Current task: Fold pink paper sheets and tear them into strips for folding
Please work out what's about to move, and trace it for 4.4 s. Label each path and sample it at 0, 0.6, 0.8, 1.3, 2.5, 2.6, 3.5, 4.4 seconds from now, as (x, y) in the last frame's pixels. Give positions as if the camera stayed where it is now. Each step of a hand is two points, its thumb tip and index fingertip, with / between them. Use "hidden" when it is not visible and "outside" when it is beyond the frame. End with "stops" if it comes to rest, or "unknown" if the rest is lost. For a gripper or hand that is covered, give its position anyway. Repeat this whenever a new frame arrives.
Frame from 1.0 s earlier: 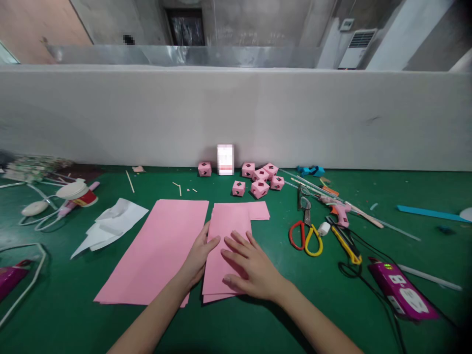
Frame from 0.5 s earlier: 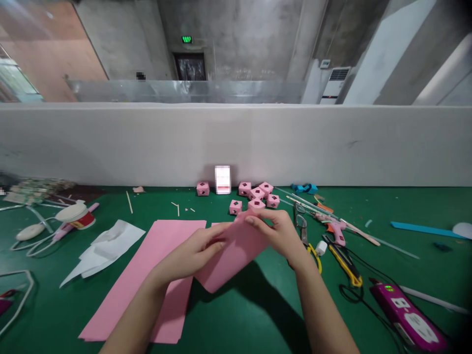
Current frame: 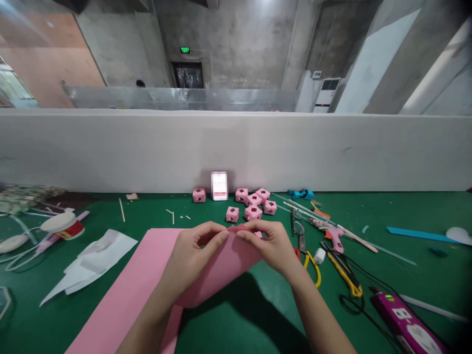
folded pink paper sheet: (218, 267) (219, 275) (219, 279) (224, 271) (231, 298) (230, 300) (231, 304) (230, 308)
left hand: (228, 231)/(229, 239) (231, 232)/(236, 230) (233, 235)/(239, 233) (234, 238)/(239, 235) (233, 262)/(237, 269) (234, 262)/(237, 270) (235, 265)/(237, 271) (237, 271)/(239, 276)
right hand: (237, 232)/(234, 232) (238, 233)/(242, 234) (238, 234)/(247, 235) (238, 233)/(242, 234) (245, 274)/(235, 254) (245, 274)/(235, 255) (245, 267)/(236, 258) (247, 276)/(235, 264)

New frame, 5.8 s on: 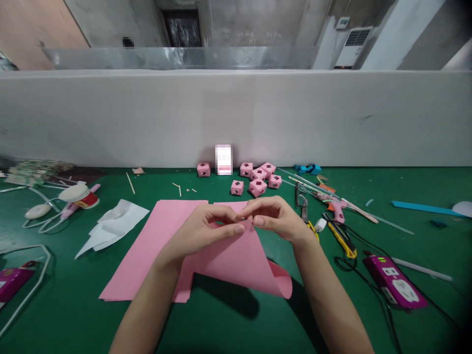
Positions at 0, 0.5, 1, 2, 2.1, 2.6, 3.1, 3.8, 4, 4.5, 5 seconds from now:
folded pink paper sheet: (239, 259) (232, 246) (228, 233) (215, 226) (215, 225) (217, 229) (222, 229) (236, 222) (249, 208) (244, 238) (234, 230)
left hand: (244, 224)/(241, 232) (242, 216)/(241, 222) (235, 203)/(237, 207) (206, 184)/(205, 183) (205, 183)/(205, 181) (205, 183)/(205, 183) (205, 182)/(204, 187) (210, 184)/(208, 188) (205, 182)/(205, 180) (240, 205)/(241, 204) (211, 184)/(212, 189)
right hand: (252, 224)/(240, 216) (245, 216)/(237, 209) (240, 209)/(240, 206) (244, 203)/(245, 203) (248, 198)/(248, 197) (255, 187)/(256, 185) (249, 191)/(250, 195) (262, 182)/(261, 186) (279, 177)/(274, 177) (242, 205)/(234, 205) (245, 203)/(241, 207)

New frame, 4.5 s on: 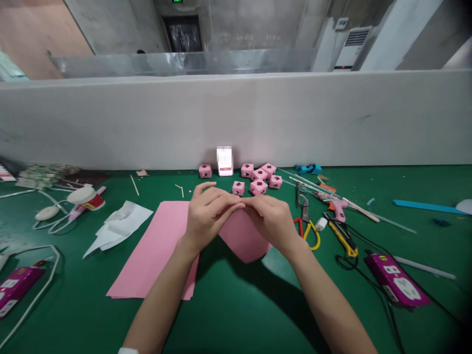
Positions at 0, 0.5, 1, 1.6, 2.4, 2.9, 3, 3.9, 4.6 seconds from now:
folded pink paper sheet: (245, 236) (236, 229) (224, 208) (229, 236) (245, 203) (245, 228) (243, 225) stops
left hand: (241, 204)/(242, 203) (213, 185)/(214, 190) (191, 176)/(191, 178) (234, 211)/(227, 220) (213, 183)/(206, 171) (236, 200)/(234, 199) (235, 200)/(232, 198) (237, 201)/(236, 200) (235, 198)/(237, 200)
right hand: (243, 205)/(235, 205) (246, 203)/(243, 206) (259, 195)/(258, 198) (254, 202)/(250, 200) (265, 188)/(263, 187) (257, 203)/(243, 190) (256, 204)/(242, 192) (256, 204)/(242, 197) (253, 206)/(240, 196)

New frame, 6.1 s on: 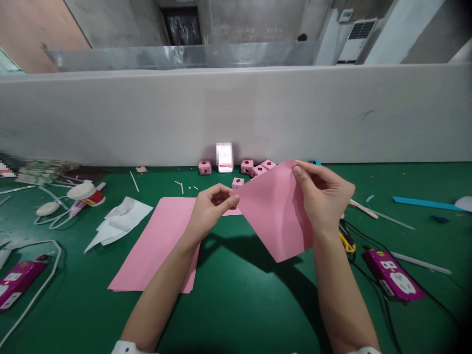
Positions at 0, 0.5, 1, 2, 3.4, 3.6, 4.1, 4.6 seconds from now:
folded pink paper sheet: (276, 209) (272, 204) (267, 207) (259, 205) (250, 242) (247, 241) (246, 238) (250, 242)
left hand: (242, 199)/(237, 199) (246, 207)/(246, 202) (246, 200)/(241, 201) (229, 205)/(233, 206) (250, 303)/(247, 277) (249, 305)/(247, 280) stops
right hand: (297, 169)/(299, 161) (300, 166)/(303, 160) (291, 168)/(293, 162) (300, 167)/(304, 155) (253, 297)/(247, 279) (251, 289)/(242, 270) (241, 275)/(231, 258) (225, 244)/(218, 238)

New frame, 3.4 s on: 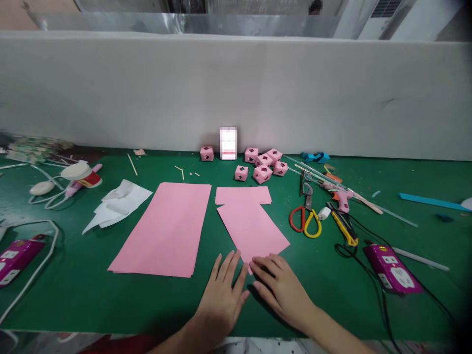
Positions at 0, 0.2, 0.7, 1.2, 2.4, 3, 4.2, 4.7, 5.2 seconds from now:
folded pink paper sheet: (252, 232) (250, 231) (248, 227) (252, 231) (249, 234) (250, 239) (247, 221) (235, 213) (237, 216)
left hand: (250, 290)/(248, 265) (249, 292)/(248, 269) (248, 294)/(249, 272) (249, 293)/(251, 270) (224, 249)/(228, 232) (231, 220)/(230, 205) (232, 219)/(243, 206) (206, 206)/(203, 198) (240, 237)/(233, 211)
right hand: (253, 285)/(248, 267) (252, 277)/(243, 258) (242, 264)/(232, 247) (227, 232)/(219, 226) (244, 197)/(243, 187) (253, 211)/(254, 198) (255, 204)/(255, 201) (272, 201)/(276, 201) (263, 205)/(262, 196)

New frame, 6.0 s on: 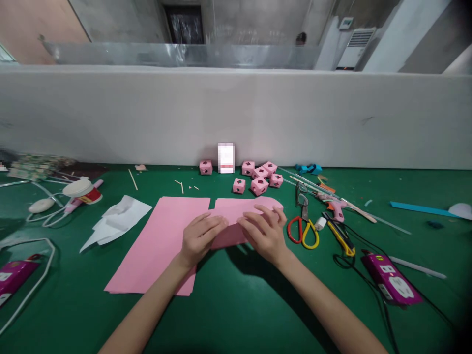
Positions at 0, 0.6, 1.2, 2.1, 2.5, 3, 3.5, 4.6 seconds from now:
folded pink paper sheet: (235, 226) (237, 205) (237, 205) (242, 215) (243, 219) (251, 213) (244, 220) (245, 208)
left hand: (217, 228)/(230, 224) (234, 202)/(236, 205) (220, 198)/(219, 201) (234, 206)/(236, 210) (232, 206)/(235, 207) (218, 199)/(222, 201) (233, 205)/(235, 207) (236, 203)/(239, 202)
right hand: (246, 225)/(237, 222) (243, 203)/(239, 204) (269, 194)/(264, 196) (250, 206)/(247, 208) (250, 207)/(248, 210) (269, 198)/(265, 203) (255, 205)/(253, 211) (256, 202)/(253, 206)

